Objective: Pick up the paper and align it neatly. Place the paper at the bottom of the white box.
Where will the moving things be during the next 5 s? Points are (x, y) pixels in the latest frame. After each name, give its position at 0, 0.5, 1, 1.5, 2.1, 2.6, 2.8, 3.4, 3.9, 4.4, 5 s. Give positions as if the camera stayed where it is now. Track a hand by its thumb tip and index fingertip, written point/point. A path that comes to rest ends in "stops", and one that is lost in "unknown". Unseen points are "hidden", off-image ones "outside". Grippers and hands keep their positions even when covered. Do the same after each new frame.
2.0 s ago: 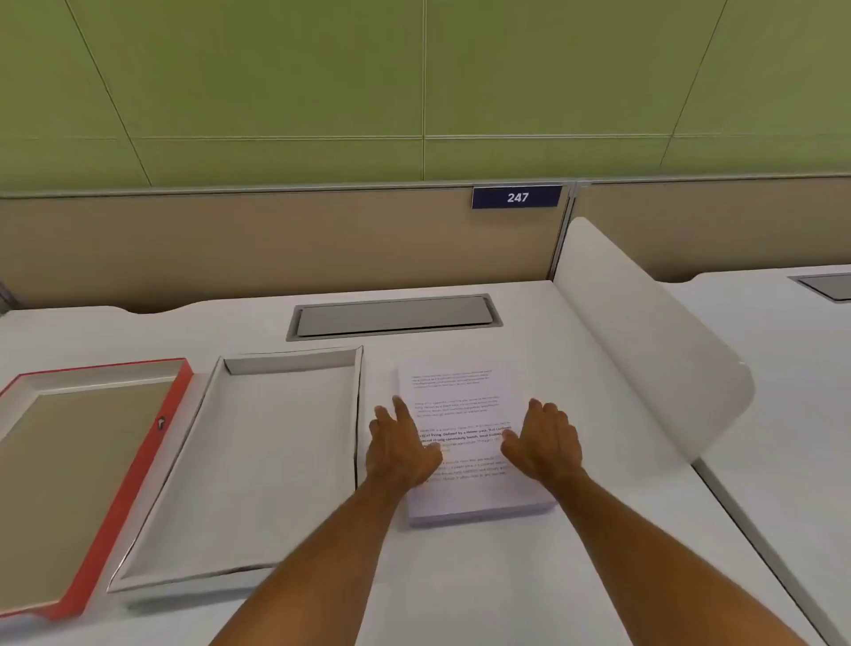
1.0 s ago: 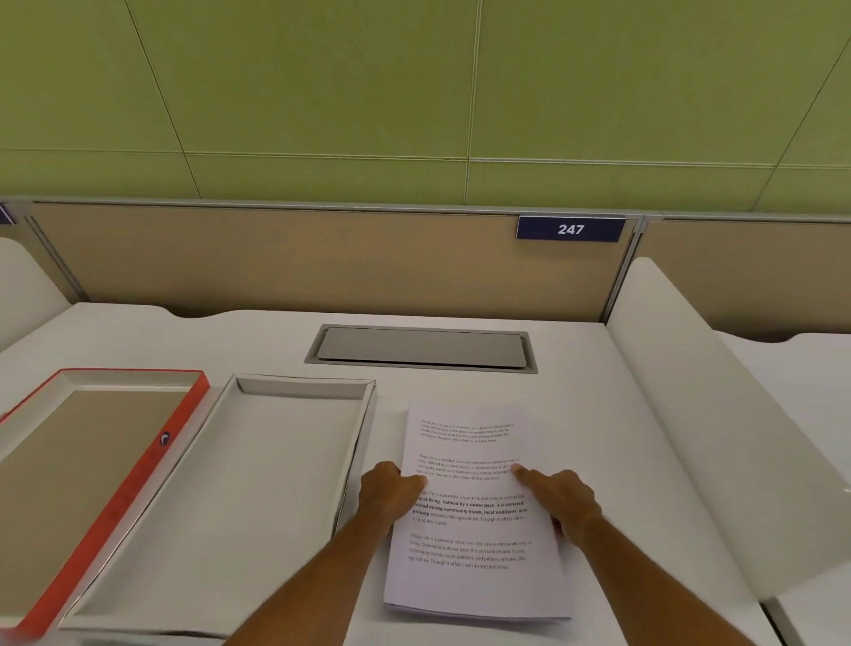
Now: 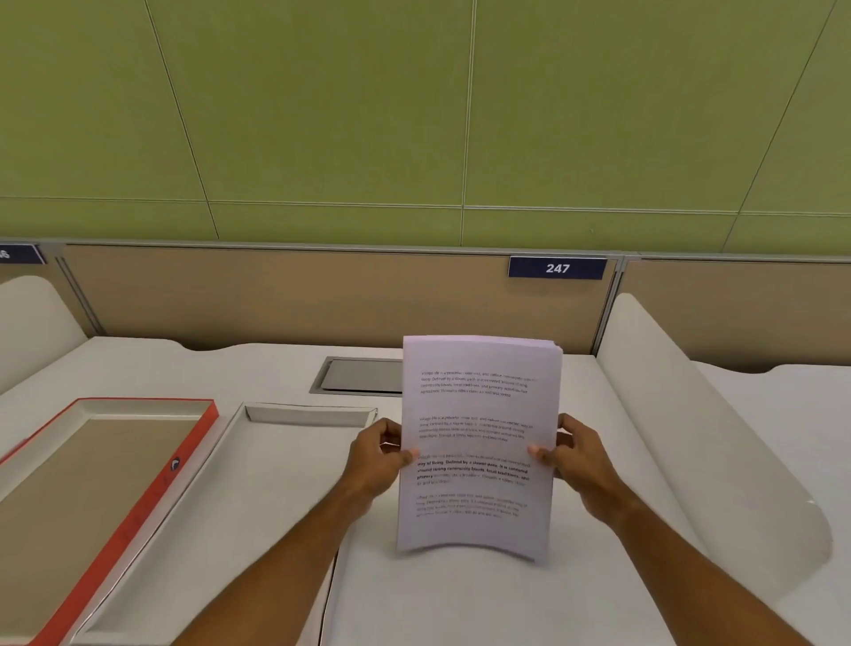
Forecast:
stack of printed paper: (479, 449) (479, 444) (478, 448) (480, 447) (478, 443) (427, 418) (375, 423) (283, 489) (270, 505) (271, 514) (259, 509)
left hand: (415, 451)/(407, 444) (426, 431)/(414, 416) (414, 344)/(414, 373) (423, 388)/(417, 383) (409, 436)/(401, 426) (345, 402)/(344, 394) (294, 406)/(292, 399) (225, 458)/(212, 447) (222, 468)/(210, 464) (235, 466)/(230, 458) (205, 593)/(205, 495)
right hand: (529, 449)/(533, 433) (535, 432)/(527, 402) (549, 354)/(549, 381) (543, 382)/(530, 384) (541, 456)/(541, 446) (495, 410)/(491, 402) (437, 413)/(435, 409) (337, 469)/(339, 472) (317, 476)/(322, 479) (313, 493)/(323, 490) (226, 606)/(307, 513)

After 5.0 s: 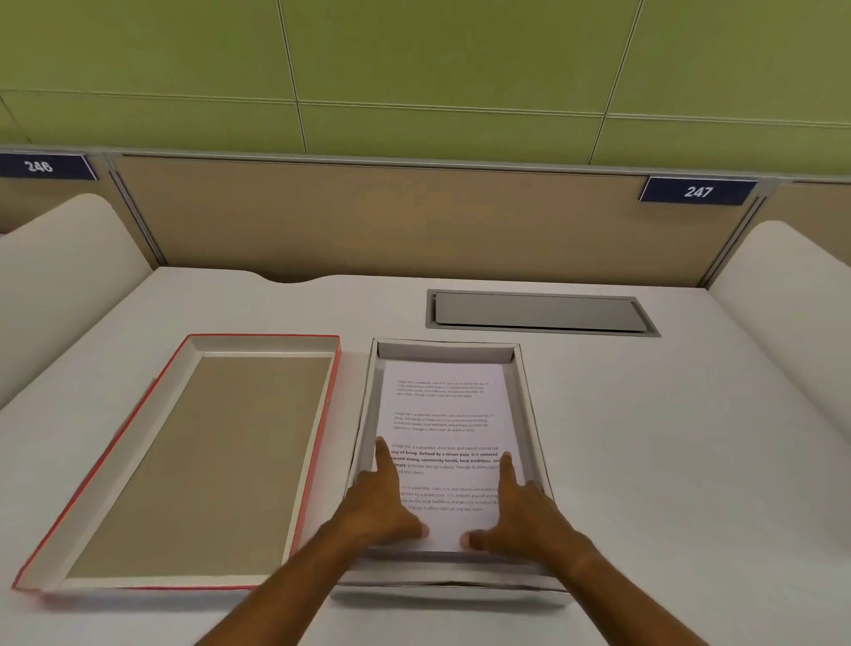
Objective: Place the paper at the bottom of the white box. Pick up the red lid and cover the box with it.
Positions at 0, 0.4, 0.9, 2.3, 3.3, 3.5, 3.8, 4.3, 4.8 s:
red box lid: (222, 445) (222, 445) (222, 445) (222, 445) (235, 443) (229, 444) (223, 392) (278, 359) (343, 370)
left hand: (430, 529)/(389, 433) (400, 549)/(388, 444) (444, 484)/(394, 441) (362, 499)/(308, 437) (312, 485)/(303, 471) (295, 481)/(295, 484) (246, 381)/(245, 389) (91, 294)/(134, 297) (175, 366)/(199, 372)
right hand: (457, 540)/(498, 450) (494, 549)/(500, 460) (469, 511)/(496, 453) (386, 527)/(427, 420) (294, 488)/(373, 403) (299, 464)/(372, 393) (311, 416)/(364, 373) (329, 405)/(318, 421) (427, 395)/(415, 398)

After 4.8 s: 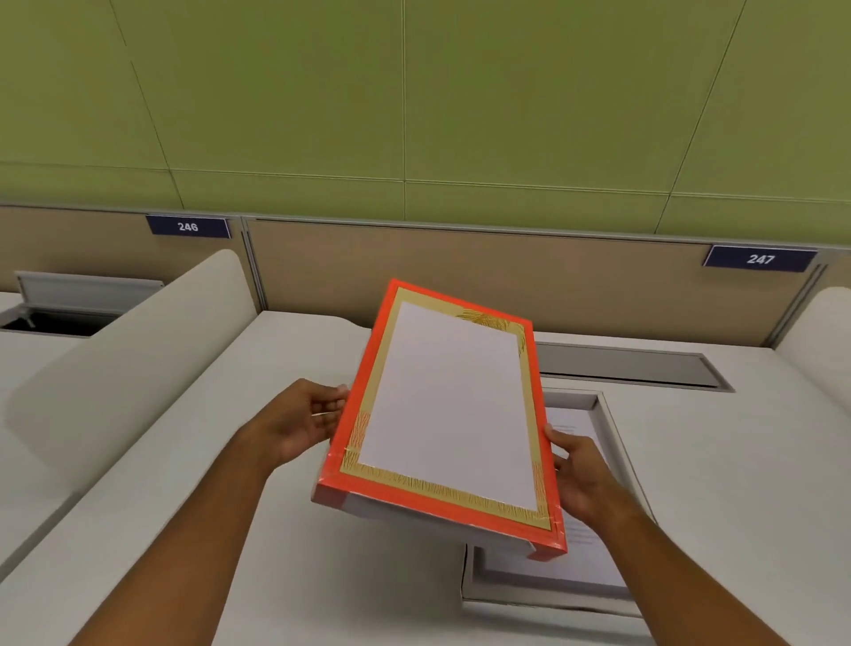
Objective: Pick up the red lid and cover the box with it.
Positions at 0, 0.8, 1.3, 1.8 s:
red box lid: (449, 406) (553, 469) (556, 483) (553, 488)
left hand: (344, 390)/(359, 397) (470, 476)/(458, 485) (477, 496)/(467, 504) (469, 470)/(462, 471)
right hand: (542, 430)/(525, 434) (656, 480)/(647, 490) (653, 492)/(643, 500) (644, 485)/(642, 488)

